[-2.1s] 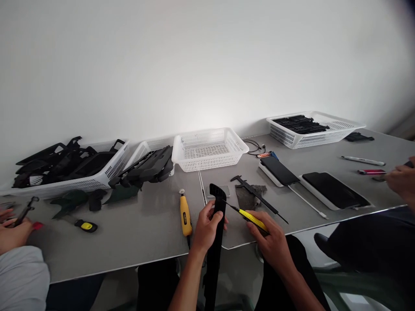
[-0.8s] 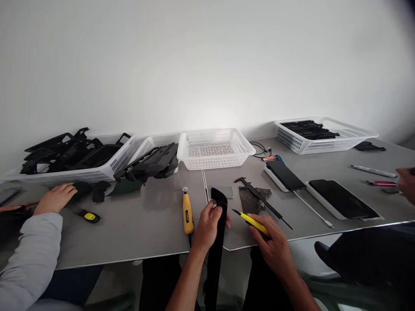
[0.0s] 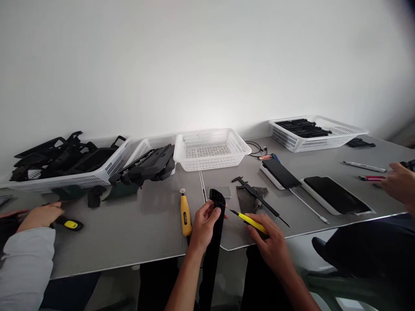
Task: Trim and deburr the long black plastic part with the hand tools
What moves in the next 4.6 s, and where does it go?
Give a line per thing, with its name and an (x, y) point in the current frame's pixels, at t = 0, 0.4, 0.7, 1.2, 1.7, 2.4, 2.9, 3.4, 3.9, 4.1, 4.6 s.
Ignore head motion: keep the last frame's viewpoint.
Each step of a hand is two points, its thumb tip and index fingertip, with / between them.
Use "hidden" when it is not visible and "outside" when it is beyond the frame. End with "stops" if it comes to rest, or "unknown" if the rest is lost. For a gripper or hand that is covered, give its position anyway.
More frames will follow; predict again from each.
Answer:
left hand: (222, 206)/(224, 205) (221, 206)/(222, 203) (221, 206)/(221, 202) (222, 209)/(225, 200) (231, 213)/(231, 211) (231, 213)/(232, 209) (230, 211)/(229, 209) (232, 213)/(231, 214) (232, 213)/(231, 213) (230, 212)/(230, 211) (229, 211)/(228, 211)

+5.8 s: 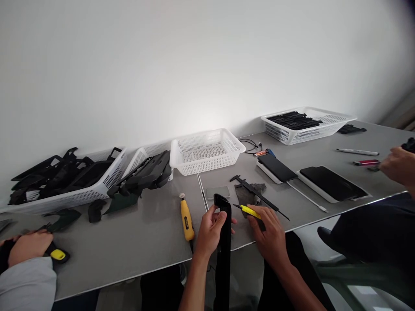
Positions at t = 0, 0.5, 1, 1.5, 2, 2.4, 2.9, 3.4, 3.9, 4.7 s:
left hand: (227, 210)/(228, 208) (220, 206)/(221, 211) (220, 206)/(220, 211) (226, 210)/(225, 213) (224, 208)/(224, 211) (224, 208)/(224, 213) (221, 206)/(220, 213) (219, 204)/(220, 213) (226, 210)/(227, 203) (216, 205)/(219, 199)

